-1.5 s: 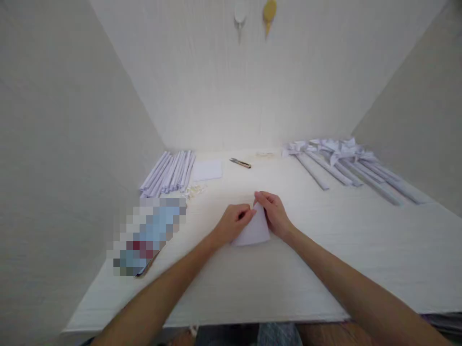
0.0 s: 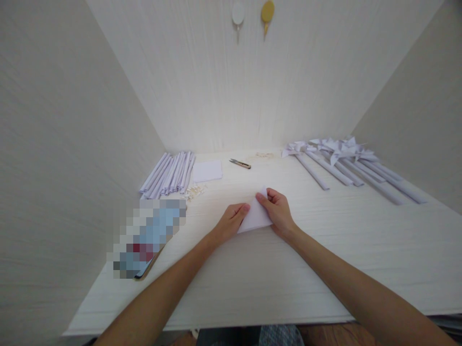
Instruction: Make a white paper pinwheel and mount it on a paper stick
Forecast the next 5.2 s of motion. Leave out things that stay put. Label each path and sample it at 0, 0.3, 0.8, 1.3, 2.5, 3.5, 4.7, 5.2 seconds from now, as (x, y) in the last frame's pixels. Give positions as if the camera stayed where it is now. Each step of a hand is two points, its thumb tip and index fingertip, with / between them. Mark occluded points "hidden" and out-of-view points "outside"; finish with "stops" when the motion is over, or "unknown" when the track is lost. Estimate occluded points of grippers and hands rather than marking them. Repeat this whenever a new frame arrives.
white square paper sheet: (256, 215) (257, 215) (258, 209) (260, 208) (255, 193) (248, 202) (247, 207) (248, 209)
left hand: (253, 203)/(247, 219) (254, 206)/(242, 219) (250, 201)/(245, 217) (253, 207)/(240, 220) (240, 196)/(236, 211) (243, 196)/(243, 208) (234, 192)/(227, 208) (238, 195)/(232, 209)
right hand: (255, 194)/(261, 201) (256, 194)/(261, 200) (258, 192)/(260, 197) (259, 191)/(262, 197) (261, 188)/(263, 196) (251, 197)/(253, 206) (262, 188)/(261, 203) (245, 204)/(247, 206)

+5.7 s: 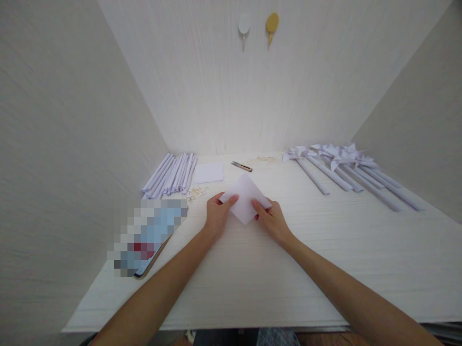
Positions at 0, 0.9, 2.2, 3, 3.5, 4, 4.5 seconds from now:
white square paper sheet: (245, 198) (247, 210) (247, 207) (240, 201) (256, 216) stops
left hand: (239, 195)/(236, 194) (253, 209)/(248, 206) (238, 195)/(236, 190) (246, 197)/(241, 202) (262, 220)/(257, 220) (263, 222)/(258, 225) (261, 222)/(257, 225)
right hand: (250, 201)/(254, 212) (245, 211)/(252, 202) (255, 200)/(254, 206) (250, 203)/(257, 200) (256, 200)/(255, 198) (258, 201)/(258, 200) (258, 201)/(259, 201)

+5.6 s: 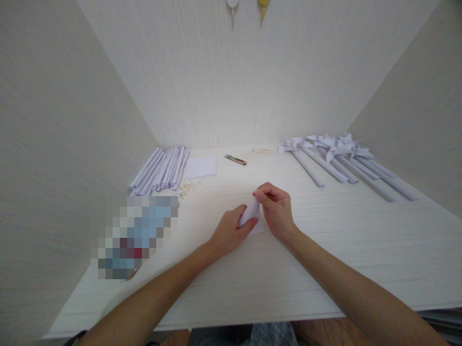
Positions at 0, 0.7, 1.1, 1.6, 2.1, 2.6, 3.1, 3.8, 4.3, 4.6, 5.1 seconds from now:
white square paper sheet: (252, 213) (253, 214) (260, 205) (242, 198) (226, 202) (226, 199) (223, 200) stops
left hand: (255, 218)/(249, 223) (256, 219)/(250, 221) (257, 216)/(256, 207) (220, 188)/(225, 190) (213, 180)/(216, 180) (208, 179)/(217, 175) (207, 178)/(216, 177) (208, 177)/(215, 178) (207, 178)/(214, 180) (206, 178)/(214, 180) (206, 177)/(213, 176)
right hand: (254, 193)/(257, 198) (253, 192)/(255, 198) (273, 177)/(273, 188) (260, 184)/(262, 191) (244, 197)/(249, 203) (245, 197)/(251, 205) (242, 201)/(249, 208) (241, 203)/(248, 209) stops

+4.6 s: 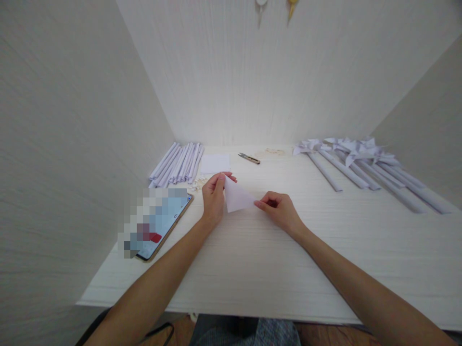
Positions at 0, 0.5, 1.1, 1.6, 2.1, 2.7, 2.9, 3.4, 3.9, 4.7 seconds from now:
white square paper sheet: (235, 197) (235, 198) (234, 197) (235, 197) (235, 198) (235, 198) (238, 195) (249, 194) (252, 194) (253, 193)
left hand: (223, 174)/(231, 176) (223, 173)/(230, 172) (220, 173)/(227, 175) (226, 173)/(232, 174) (227, 173)/(231, 174) (224, 172)/(232, 172) (222, 171)/(229, 171) (228, 177)/(235, 175) (232, 177)/(241, 179) (232, 176)/(241, 180)
right hand: (254, 202)/(261, 209) (254, 203)/(260, 210) (253, 204)/(260, 211) (253, 202)/(260, 210) (253, 203)/(260, 210) (253, 203)/(260, 210) (257, 196)/(262, 201) (271, 183)/(259, 184) (278, 179)/(262, 183) (281, 179)/(263, 183)

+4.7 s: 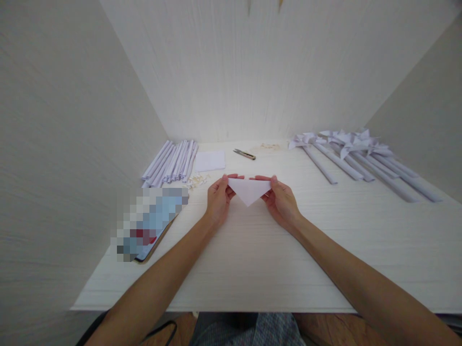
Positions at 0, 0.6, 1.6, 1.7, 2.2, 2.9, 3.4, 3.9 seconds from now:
left hand: (227, 173)/(236, 176) (234, 176)/(240, 179) (235, 175)/(239, 180) (235, 176)/(240, 180) (242, 181)/(241, 181) (239, 180)/(239, 181) (233, 174)/(239, 178) (230, 172)/(238, 178)
right hand: (275, 174)/(257, 179) (269, 176)/(254, 182) (266, 178)/(255, 184) (262, 182)/(255, 185) (256, 187)/(254, 185) (264, 179)/(257, 182) (270, 175)/(259, 178) (270, 176)/(260, 179)

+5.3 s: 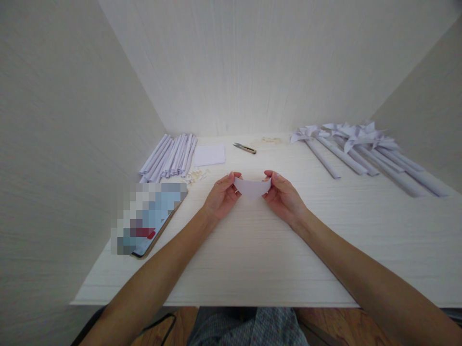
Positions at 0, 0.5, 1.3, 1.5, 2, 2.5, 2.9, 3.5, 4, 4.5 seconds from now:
white square paper sheet: (252, 188) (254, 189) (262, 204) (266, 199) (277, 191) (307, 173) (247, 185) (248, 213) (235, 196) (240, 196)
left hand: (235, 170)/(237, 176) (240, 176)/(238, 178) (261, 190)/(250, 201) (262, 190)/(250, 200) (263, 190)/(249, 202) (250, 189)/(236, 201) (233, 173)/(231, 185) (251, 184)/(244, 196) (225, 169)/(218, 184) (233, 170)/(225, 185)
right hand: (270, 172)/(266, 173) (272, 172)/(269, 173) (266, 176)/(265, 174) (271, 173)/(272, 169) (285, 165)/(290, 161) (318, 156)/(323, 160) (261, 178)/(269, 179) (245, 195)/(255, 204) (247, 198)/(257, 208) (251, 187)/(257, 200)

